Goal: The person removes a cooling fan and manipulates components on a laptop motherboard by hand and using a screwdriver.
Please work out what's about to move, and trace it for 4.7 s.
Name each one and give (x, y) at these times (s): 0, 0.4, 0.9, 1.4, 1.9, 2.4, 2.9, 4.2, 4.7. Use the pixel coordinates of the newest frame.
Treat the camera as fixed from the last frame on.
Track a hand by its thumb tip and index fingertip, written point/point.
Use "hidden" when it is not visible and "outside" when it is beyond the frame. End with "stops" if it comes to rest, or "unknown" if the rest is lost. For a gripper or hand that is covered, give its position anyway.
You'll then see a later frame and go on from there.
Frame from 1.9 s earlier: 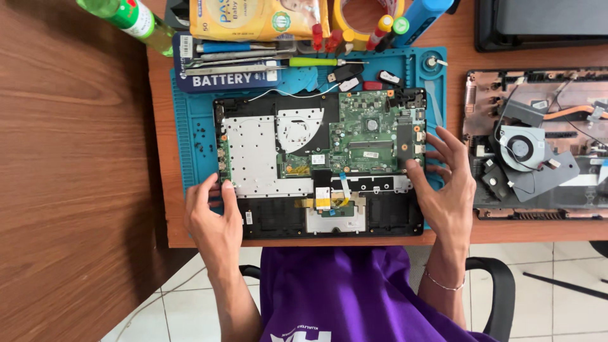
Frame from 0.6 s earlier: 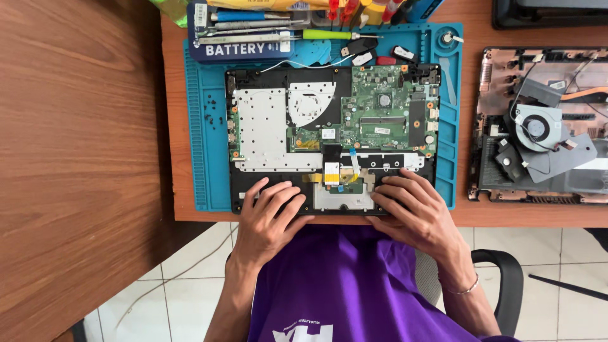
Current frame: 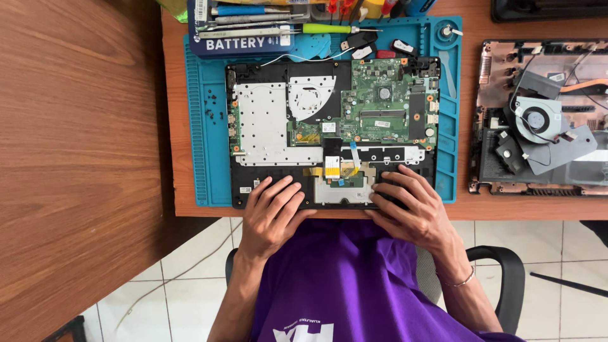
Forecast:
left hand: (312, 210)/(302, 196) (312, 211)/(303, 206) (312, 214)/(302, 211) (312, 215)/(300, 211) (297, 203)/(296, 197) (287, 196)/(290, 193) (283, 192)/(291, 191) (310, 194)/(319, 190) (307, 195)/(317, 189)
right hand: (372, 208)/(373, 197) (368, 209)/(371, 202) (365, 211)/(371, 203) (373, 213)/(372, 203) (378, 216)/(371, 204) (352, 237)/(341, 225) (373, 229)/(362, 222) (451, 216)/(444, 174) (450, 212)/(439, 169)

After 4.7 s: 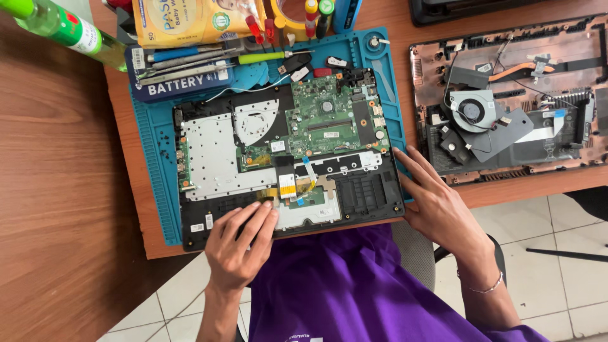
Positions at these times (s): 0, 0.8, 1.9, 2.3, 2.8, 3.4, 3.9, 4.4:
opened black laptop with exposed green motherboard: (287, 160) (282, 151) stops
left hand: (268, 218)/(275, 211) (278, 229)/(278, 206) (357, 96)/(357, 77) (358, 86)/(355, 72) (343, 78)/(348, 69) (347, 76)/(341, 70) stops
right hand: (411, 208)/(392, 169) (373, 80)/(374, 58) (388, 78)/(379, 61) (385, 77)/(378, 61) (380, 85)/(370, 62) stops

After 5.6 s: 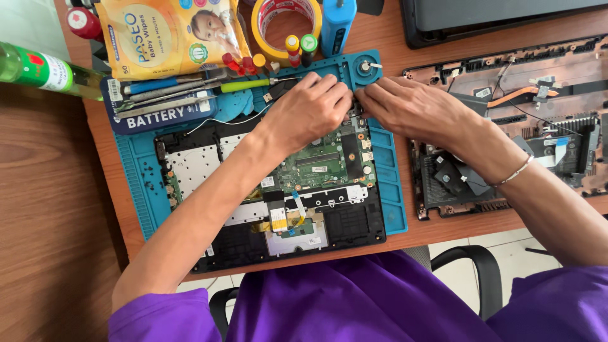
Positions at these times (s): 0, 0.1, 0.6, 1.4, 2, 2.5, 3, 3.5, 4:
left hand: (335, 108)/(338, 99) (333, 106)/(336, 100) (338, 113)/(327, 110) (341, 110)/(338, 100) (342, 116)/(343, 91) (341, 115)/(341, 91) (339, 110)/(334, 101) (339, 112)/(333, 100) (324, 159)/(322, 129)
right hand: (387, 107)/(366, 85) (385, 108)/(369, 87) (381, 108)/(377, 98) (381, 107)/(374, 94) (378, 106)/(379, 99) (374, 105)/(373, 94) (377, 118)/(363, 90) (376, 119)/(363, 90) (375, 125)/(366, 93)

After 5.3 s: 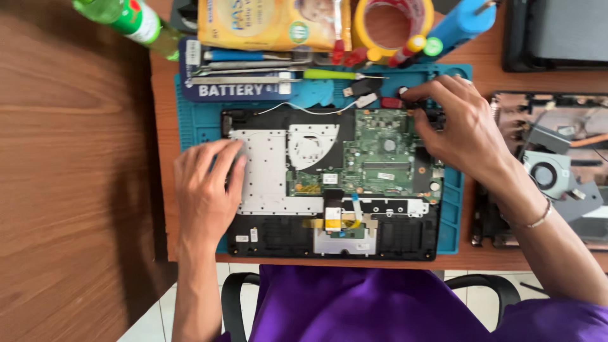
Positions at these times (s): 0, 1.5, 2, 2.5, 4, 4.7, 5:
left hand: (242, 157)/(239, 142) (203, 136)/(204, 120) (197, 137)/(192, 114) (196, 137)/(192, 115) (226, 139)/(216, 113) (220, 137)/(217, 133) (224, 135)/(213, 122)
right hand: (416, 112)/(410, 94) (236, 137)/(226, 111) (240, 122)/(231, 117) (240, 125)/(232, 119) (263, 144)/(251, 114) (276, 148)/(271, 115) (277, 150)/(272, 116)

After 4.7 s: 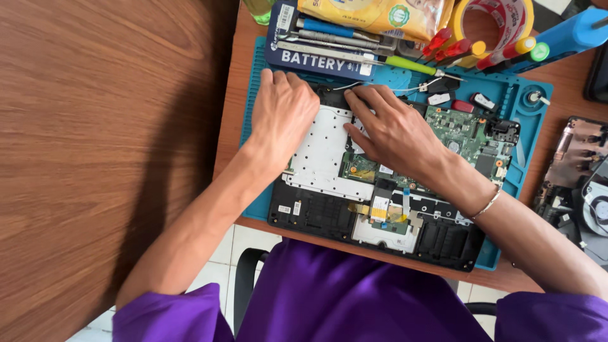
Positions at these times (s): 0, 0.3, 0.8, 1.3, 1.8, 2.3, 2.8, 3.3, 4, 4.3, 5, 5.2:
opened black laptop with exposed green motherboard: (392, 176) (392, 176) (392, 176) (392, 176) (393, 176) (392, 175) (390, 177) (393, 183) (396, 182) (396, 182) (405, 188) (409, 188)
left hand: (288, 105)/(287, 100) (291, 104)/(284, 89) (285, 104)/(285, 92) (337, 248)/(334, 216) (336, 241)/(329, 232) (337, 245)/(321, 223) (344, 246)/(336, 237) (345, 264)/(339, 266) (351, 257)/(350, 243) (351, 257)/(350, 243) (351, 256)/(356, 241) (351, 255)/(356, 240)
right hand: (347, 127)/(351, 93) (346, 129)/(352, 94) (351, 137)/(353, 102) (367, 257)/(374, 232) (373, 254)/(374, 238) (373, 252)/(377, 246) (384, 259)/(379, 249) (399, 265)/(390, 247) (407, 268)/(392, 253) (407, 268)/(393, 252) (422, 273)/(408, 254) (429, 272)/(418, 253)

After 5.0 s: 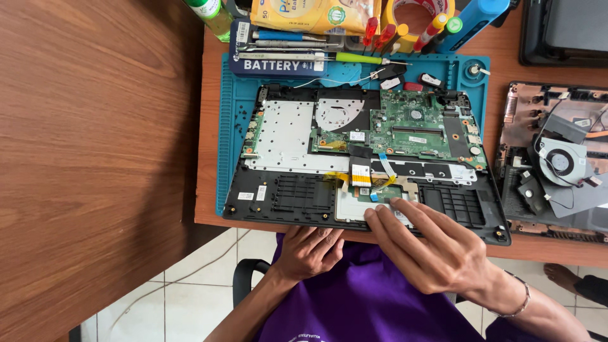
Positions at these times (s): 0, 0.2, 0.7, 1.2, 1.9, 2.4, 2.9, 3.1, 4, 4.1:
opened black laptop with exposed green motherboard: (361, 153) (362, 150) (367, 143) (374, 135) (364, 152) (358, 155) stops
left hand: (339, 241)/(341, 224) (339, 240)/(341, 224) (340, 240)/(345, 219) (342, 239)/(347, 217) (340, 242)/(339, 232) (336, 251)/(339, 245) (335, 202)/(342, 192) (342, 198)/(348, 186) (264, 108)/(260, 86) (260, 96)/(260, 75)
right hand: (391, 227)/(373, 210) (394, 222)/(377, 203) (403, 202)/(383, 184) (408, 201)/(392, 175) (381, 234)/(370, 218) (376, 235)/(362, 219) (373, 237)/(359, 221) (372, 238)/(360, 222) (407, 207)/(398, 193) (445, 150)/(447, 129)

